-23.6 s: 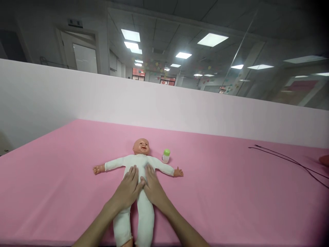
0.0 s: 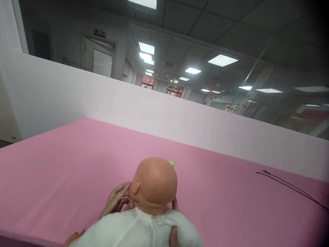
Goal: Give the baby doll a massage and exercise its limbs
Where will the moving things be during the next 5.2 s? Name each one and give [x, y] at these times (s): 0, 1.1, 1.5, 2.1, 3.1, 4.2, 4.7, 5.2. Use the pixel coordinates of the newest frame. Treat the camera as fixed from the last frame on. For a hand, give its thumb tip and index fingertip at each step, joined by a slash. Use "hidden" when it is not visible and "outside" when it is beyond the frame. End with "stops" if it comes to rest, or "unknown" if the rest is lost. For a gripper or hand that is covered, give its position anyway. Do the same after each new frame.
baby doll in white outfit: [141, 237] [145, 198] [146, 189] [145, 185] [145, 181] stops

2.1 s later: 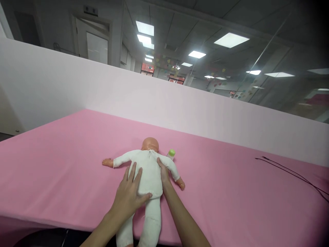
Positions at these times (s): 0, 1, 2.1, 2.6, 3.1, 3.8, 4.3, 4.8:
left hand: [148, 190]/[141, 168] [148, 185]/[144, 163] [172, 145]/[173, 152] [163, 152]/[176, 155] [151, 153]/[167, 155] [145, 159]/[145, 161] [143, 168]/[143, 166] [142, 172]/[140, 172]

